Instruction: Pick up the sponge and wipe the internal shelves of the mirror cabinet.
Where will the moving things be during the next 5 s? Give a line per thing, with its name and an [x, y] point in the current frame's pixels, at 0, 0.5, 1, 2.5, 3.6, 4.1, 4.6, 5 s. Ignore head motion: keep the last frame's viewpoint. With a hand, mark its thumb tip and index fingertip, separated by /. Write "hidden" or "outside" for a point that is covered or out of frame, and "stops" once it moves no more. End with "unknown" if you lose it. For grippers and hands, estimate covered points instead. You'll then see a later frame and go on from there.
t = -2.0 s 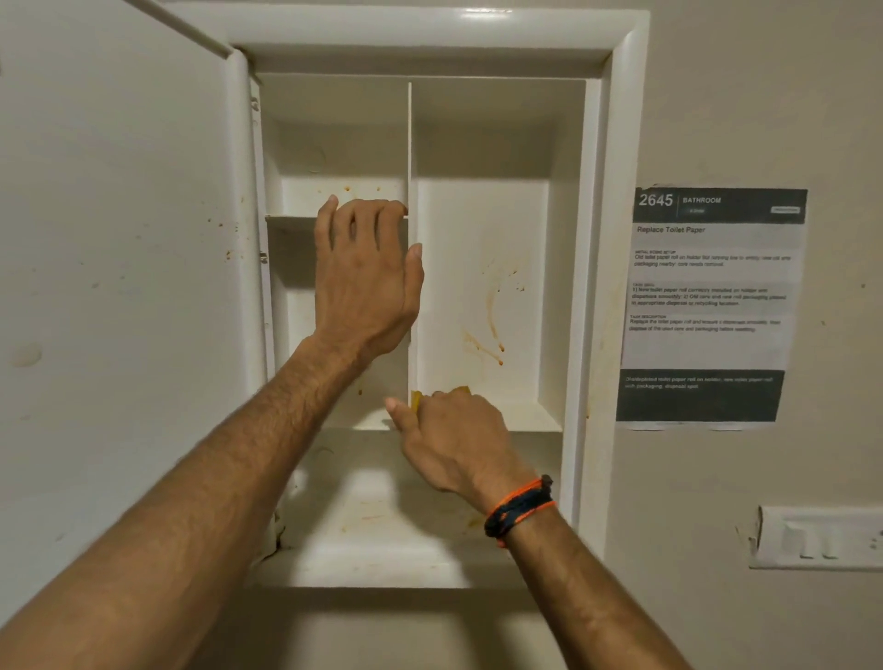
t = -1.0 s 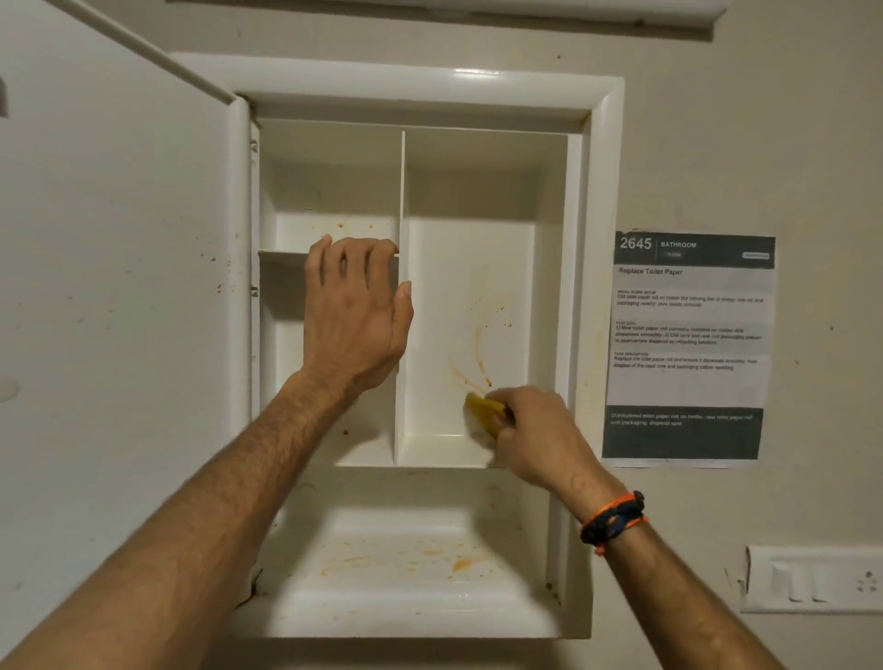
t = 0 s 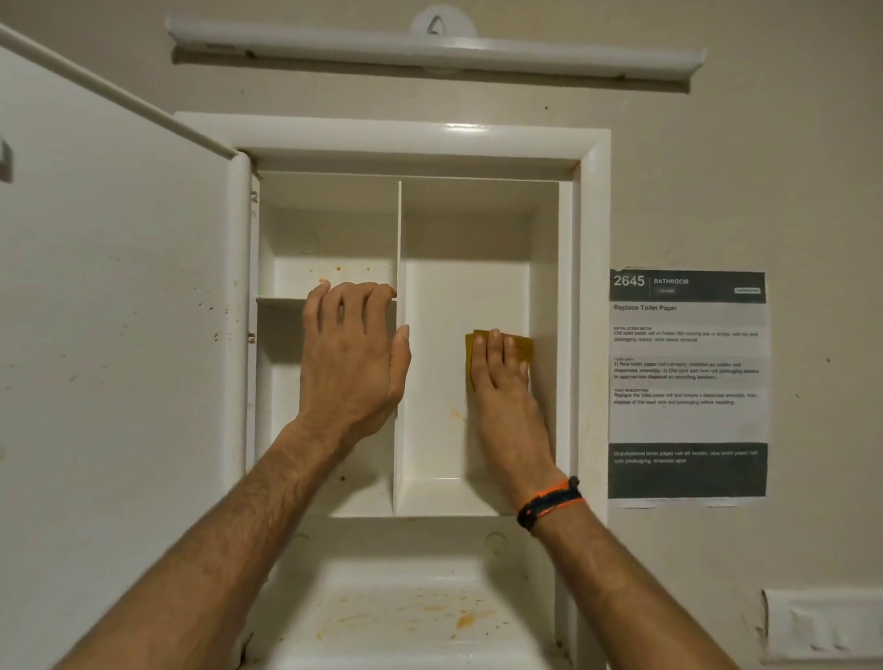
yellow folded sponge cloth: [497, 354] [493, 253] [481, 453] [474, 323] [447, 233] [502, 229] [502, 351] [480, 480]
right hand: [506, 403]/[489, 331] [503, 293]/[478, 237] [495, 474]/[464, 431] [508, 336]/[469, 288] [466, 265]/[453, 209] [503, 273]/[492, 244] [506, 388]/[491, 327] [499, 476]/[497, 484]

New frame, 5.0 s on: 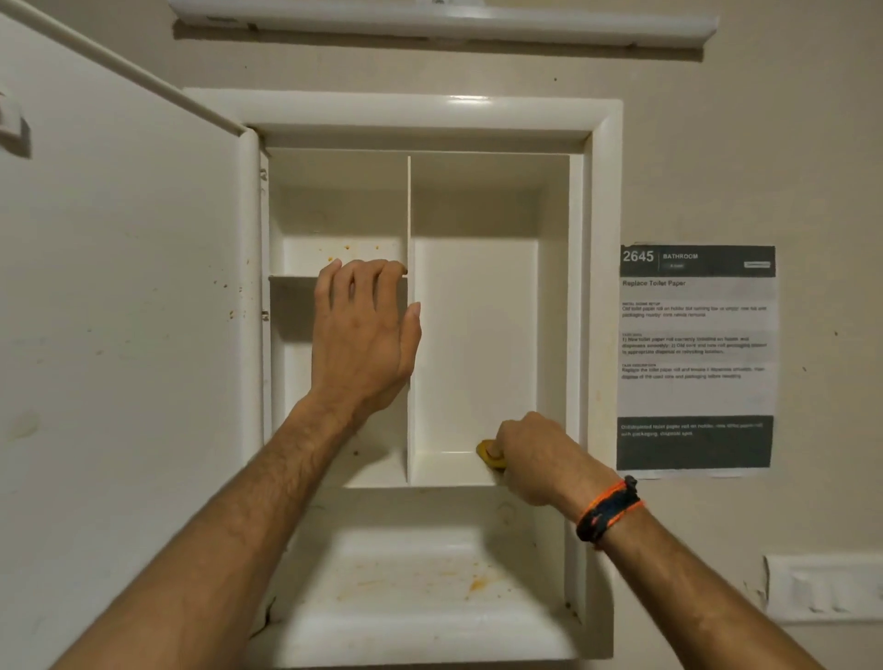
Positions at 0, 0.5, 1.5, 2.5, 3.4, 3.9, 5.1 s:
yellow folded sponge cloth: [491, 453] [419, 461] [475, 462] [491, 468] [427, 353] [373, 284] [379, 222]
left hand: [409, 305]/[392, 280] [409, 304]/[392, 279] [409, 304]/[392, 279] [410, 305]/[392, 278] [430, 351]/[409, 314] [416, 375]/[364, 240] [361, 244]/[357, 228]
right hand: [509, 449]/[507, 457] [432, 462]/[424, 459] [481, 454]/[480, 455] [506, 488]/[491, 480] [430, 321]/[442, 282] [368, 256]/[372, 257] [399, 200]/[407, 185]

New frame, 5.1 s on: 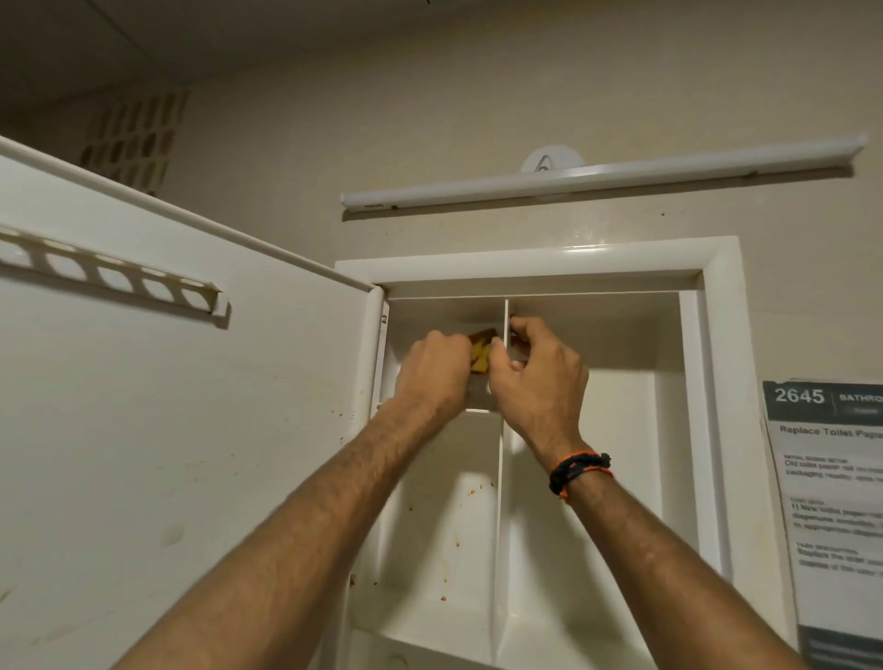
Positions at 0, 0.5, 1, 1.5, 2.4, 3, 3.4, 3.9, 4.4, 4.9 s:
yellow folded sponge cloth: [480, 354] [483, 386] [442, 351] [440, 384] [465, 397] [444, 397] [475, 401] [458, 401] [413, 355] [456, 342]
left hand: [462, 374]/[459, 359] [476, 360]/[486, 361] [423, 357]/[426, 356] [418, 386]/[423, 387] [442, 390]/[452, 397] [419, 397]/[419, 404] [444, 393]/[467, 406] [428, 396]/[437, 407] [378, 351]/[414, 342] [451, 362]/[445, 356]
right hand: [496, 338]/[505, 323] [501, 335]/[508, 323] [500, 334]/[504, 323] [499, 333]/[499, 325] [499, 337]/[497, 347] [500, 338]/[510, 349] [501, 337]/[508, 334] [501, 340]/[503, 324] [502, 341]/[500, 317] [500, 343]/[501, 316]

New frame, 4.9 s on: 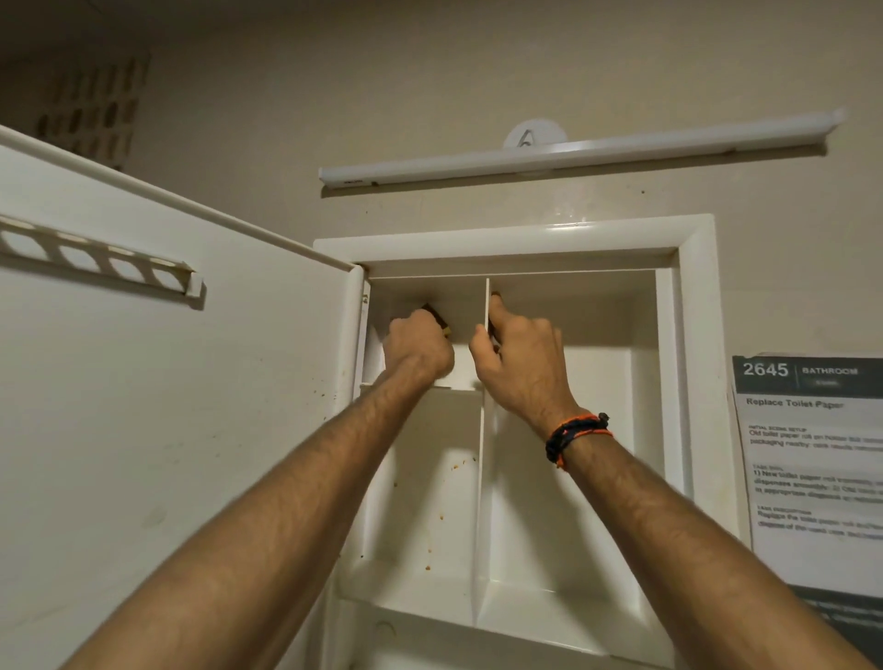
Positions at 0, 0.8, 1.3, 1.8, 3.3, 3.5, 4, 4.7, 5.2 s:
yellow folded sponge cloth: [437, 322] [450, 376] [407, 384] [406, 428] [402, 445] [403, 463] [454, 472] [403, 491] [454, 542]
left hand: [433, 341]/[427, 336] [423, 357]/[471, 378] [355, 390]/[412, 361] [393, 475]/[398, 413] [396, 493]/[392, 423] [395, 512]/[392, 437] [443, 532]/[475, 451] [407, 542]/[389, 468] [440, 568]/[470, 513]
right hand: [480, 322]/[482, 295] [484, 319]/[489, 309] [484, 323]/[484, 319] [484, 324]/[482, 316] [485, 326]/[487, 318] [484, 327]/[485, 312] [484, 326]/[483, 300] [486, 330]/[486, 313] [487, 332]/[489, 312]

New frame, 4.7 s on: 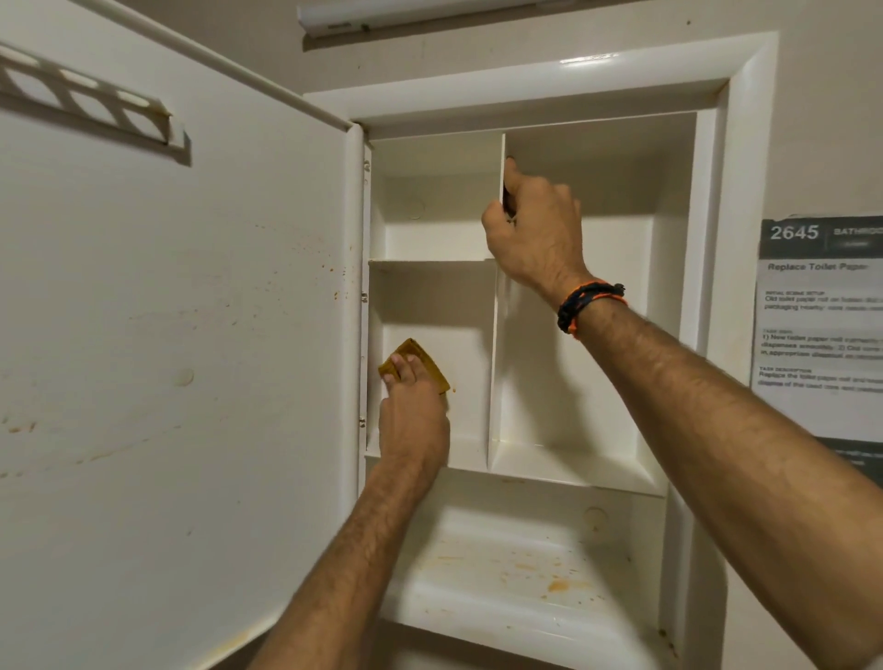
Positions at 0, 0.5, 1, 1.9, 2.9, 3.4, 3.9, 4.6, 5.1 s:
yellow folded sponge cloth: [417, 367] [467, 409] [408, 397] [472, 450] [430, 336] [449, 436] [453, 442] [448, 433] [445, 427]
left hand: [423, 411]/[402, 347] [455, 431]/[482, 385] [406, 433]/[408, 418] [423, 448]/[446, 457] [410, 363]/[410, 308] [418, 439]/[424, 452] [426, 438]/[441, 447] [403, 415]/[403, 417] [430, 439]/[429, 421]
right hand: [502, 195]/[501, 179] [503, 197]/[504, 177] [505, 199]/[504, 190] [505, 203]/[505, 171] [499, 206]/[504, 154] [505, 205]/[502, 184] [502, 208]/[505, 169] [500, 208]/[503, 156] [500, 211]/[504, 156]

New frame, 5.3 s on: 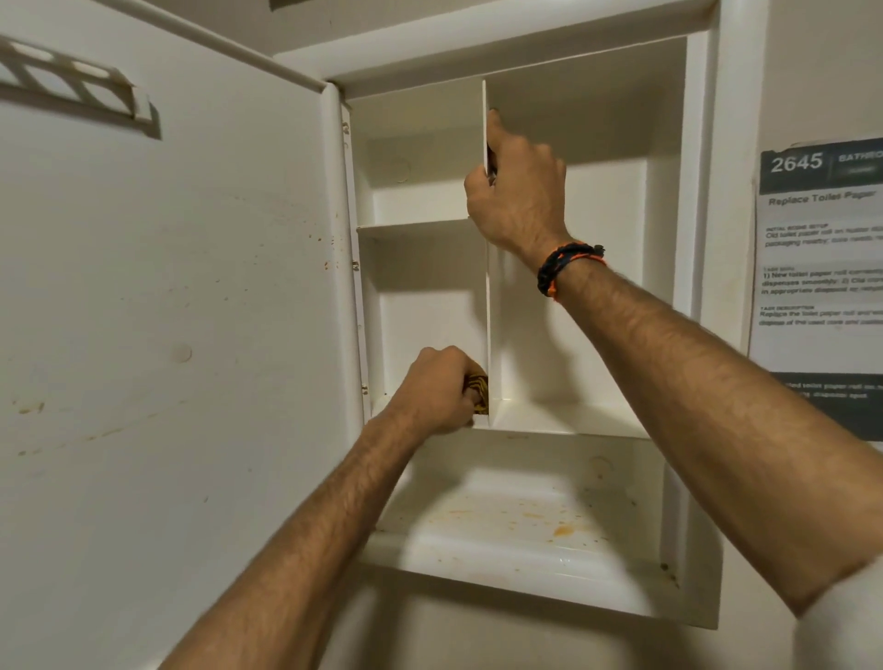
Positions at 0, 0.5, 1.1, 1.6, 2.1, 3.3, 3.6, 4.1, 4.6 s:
yellow folded sponge cloth: [476, 391] [477, 401] [478, 413] [465, 419] [402, 296] [441, 389] [471, 427] [532, 490] [604, 510]
left hand: [457, 390]/[472, 405] [442, 388]/[423, 386] [443, 416]/[466, 415] [428, 425]/[481, 415] [394, 307]/[401, 308] [422, 398]/[437, 387] [462, 441]/[470, 423] [509, 501]/[486, 438] [457, 415]/[452, 393]
right hand: [487, 166]/[488, 106] [488, 167]/[485, 111] [487, 169]/[493, 102] [466, 188]/[505, 118] [462, 257]/[493, 188] [501, 324]/[510, 291] [479, 414]/[493, 398] [523, 470]/[518, 458] [604, 498]/[615, 479]

